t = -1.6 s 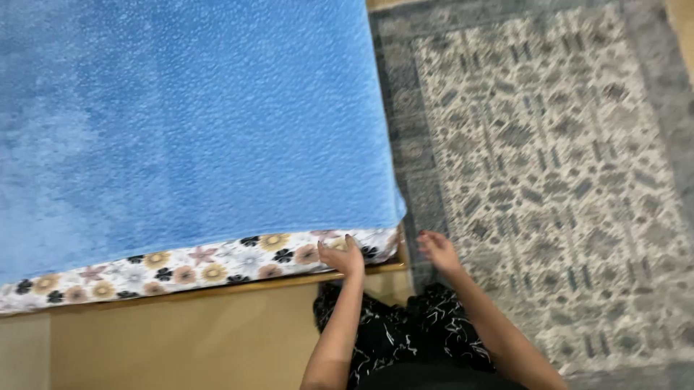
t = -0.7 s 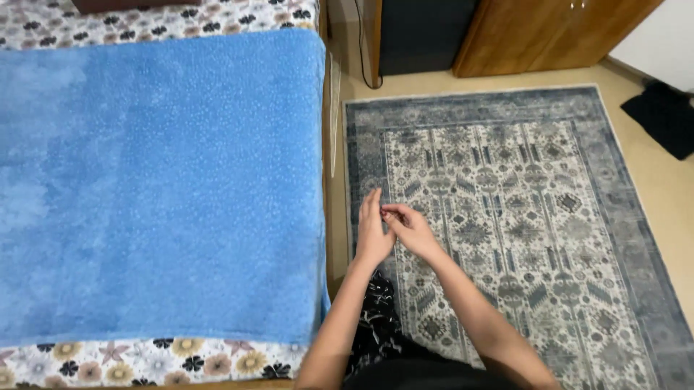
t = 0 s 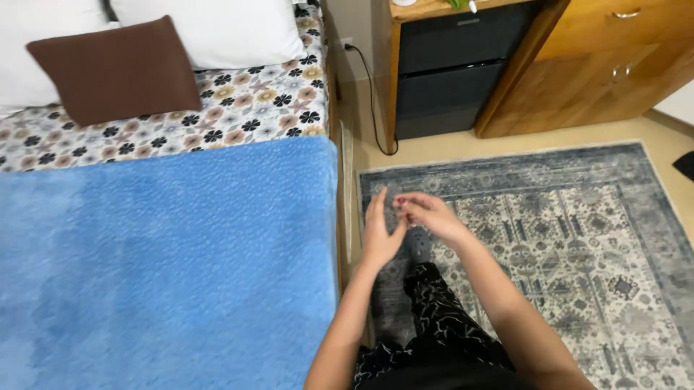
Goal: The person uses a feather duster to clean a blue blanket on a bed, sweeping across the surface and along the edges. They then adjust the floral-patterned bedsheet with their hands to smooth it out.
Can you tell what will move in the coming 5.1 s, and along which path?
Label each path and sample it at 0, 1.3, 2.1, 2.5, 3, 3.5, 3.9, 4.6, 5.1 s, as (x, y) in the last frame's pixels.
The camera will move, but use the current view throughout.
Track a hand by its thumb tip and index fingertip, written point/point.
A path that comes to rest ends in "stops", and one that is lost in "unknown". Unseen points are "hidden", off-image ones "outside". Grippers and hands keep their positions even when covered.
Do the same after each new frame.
grey feather duster: hidden outside outside (331, 38) (248, 129) (251, 294) (207, 295) outside (162, 282)
left hand: (403, 221)/(383, 187) (448, 29)/(440, 15) (434, 57)/(435, 63) (369, 120)/(375, 126) (304, 191)/(290, 191) (319, 283)/(279, 290) (316, 301)/(281, 297) (315, 316)/(283, 327) (289, 291)/(282, 313)
right hand: (405, 205)/(397, 198) outside (430, 117)/(429, 119) (375, 167)/(370, 164) (333, 170)/(334, 180) (331, 256)/(340, 252) (293, 247)/(298, 248) (273, 303)/(276, 303) (233, 265)/(244, 262)

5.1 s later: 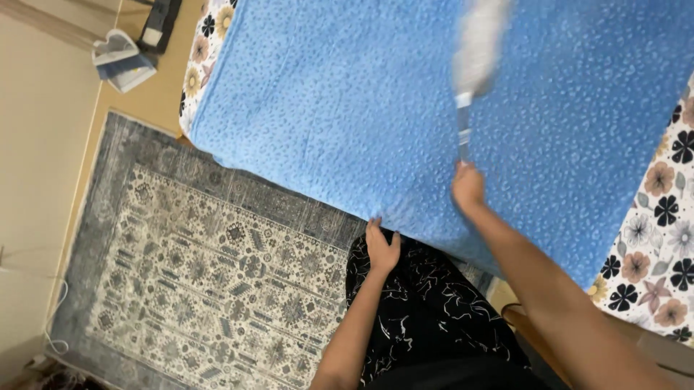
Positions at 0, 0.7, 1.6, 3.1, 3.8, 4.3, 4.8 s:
grey feather duster: (474, 63) (446, 6) (282, 129) (653, 131) (571, 148) (377, 213) (669, 192)
left hand: (398, 233)/(378, 217) (381, 210)/(354, 201) (359, 209)/(330, 198) (442, 230)/(427, 199) (422, 266)/(390, 245) (394, 265)/(370, 246) (418, 292)/(397, 271)
right hand: (461, 162)/(461, 172) (468, 113)/(463, 122) (384, 171)/(383, 171) (590, 235)/(584, 243) (568, 268)/(563, 269) (455, 297)/(462, 302) (592, 283)/(579, 291)

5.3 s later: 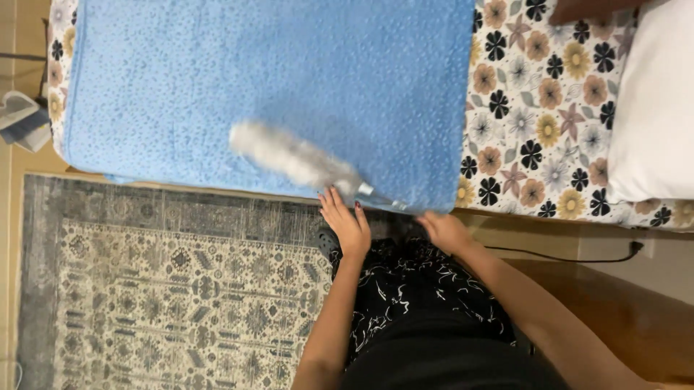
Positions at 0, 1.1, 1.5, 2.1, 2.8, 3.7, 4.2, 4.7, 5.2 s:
grey feather duster: (320, 170) (456, 71) (384, 170) (344, 184) (347, 167) (265, 192) (275, 64) (194, 177) (252, 6)
left hand: (357, 204)/(331, 188) (422, 209)/(416, 179) (422, 221)/(412, 204) (368, 181)/(382, 192) (373, 161)/(388, 168) (328, 200)/(333, 201) (294, 208)/(297, 204) (261, 207)/(265, 203) (226, 187)/(233, 183)
right hand: (418, 223)/(426, 224) (522, 175)/(521, 177) (489, 205)/(490, 206) (441, 133)/(450, 124) (440, 155)/(433, 153) (345, 189)/(339, 186) (322, 132)/(320, 124) (271, 183)/(265, 179) (278, 82)/(277, 65)

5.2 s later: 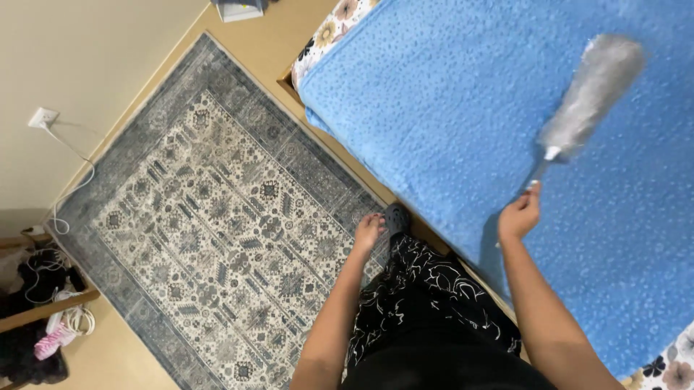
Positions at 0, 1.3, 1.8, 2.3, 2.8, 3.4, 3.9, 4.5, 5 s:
grey feather duster: (571, 121) (448, 122) (414, 105) (348, 61) outside outside outside (364, 31) outside
left hand: (377, 215)/(382, 213) (339, 124)/(347, 98) (303, 116)/(321, 88) (330, 103)/(333, 78) (305, 28)/(308, 25) outside outside outside outside
right hand: (527, 194)/(539, 179) (383, 186)/(384, 185) (365, 186)/(369, 183) (315, 146)/(325, 141) (269, 41)/(276, 42) outside outside outside/(300, 1) outside

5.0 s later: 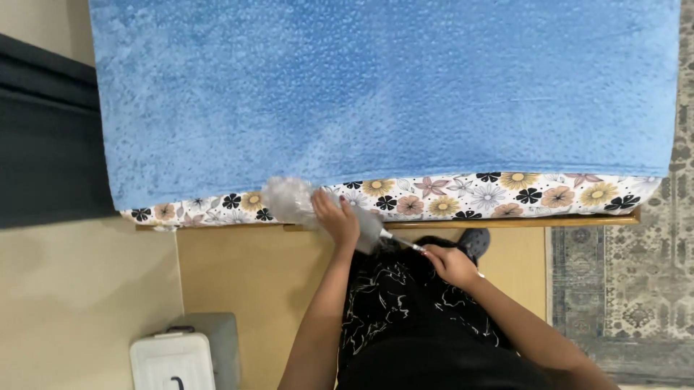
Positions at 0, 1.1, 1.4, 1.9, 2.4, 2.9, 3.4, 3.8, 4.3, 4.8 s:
grey feather duster: (345, 220) (391, 103) (527, 87) (290, 186) (412, 68) (262, 173) (233, 179) (337, 108) (422, 79) (215, 185)
left hand: (343, 195)/(321, 186) (340, 202)/(319, 185) (345, 194)/(330, 171) (327, 194)/(315, 178) (321, 194)/(309, 170) (252, 225)/(216, 217) (258, 228)/(223, 219) (263, 218)/(230, 204) (271, 211)/(255, 191) (284, 216)/(275, 192)
right hand: (426, 257)/(424, 253) (437, 187)/(432, 183) (493, 165)/(492, 163) (364, 212)/(359, 204) (410, 158)/(412, 153) (341, 209)/(334, 198) (299, 226)/(295, 212) (377, 194)/(379, 185) (414, 158)/(420, 141) (294, 213)/(281, 201)

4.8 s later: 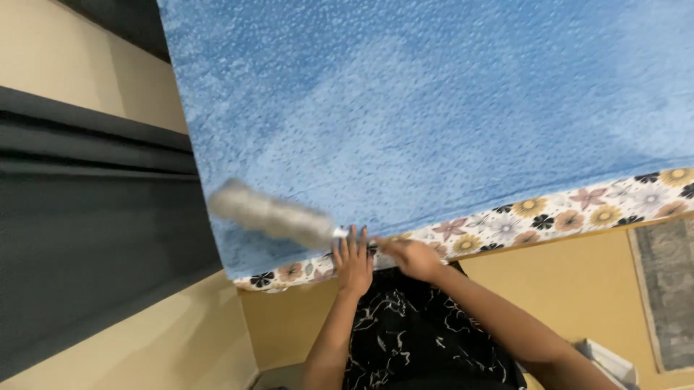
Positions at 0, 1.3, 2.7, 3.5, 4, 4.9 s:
grey feather duster: (301, 223) (313, 193) (310, 135) (309, 155) (433, 115) (339, 226)
left hand: (371, 258)/(365, 231) (351, 236)/(335, 215) (361, 254)/(351, 230) (341, 234)/(327, 211) (343, 233)/(330, 221) (370, 260)/(372, 253)
right hand: (391, 255)/(375, 241) (387, 243)/(383, 237) (382, 206)/(377, 195) (381, 215)/(374, 209) (429, 203)/(430, 189) (404, 302)/(411, 305)

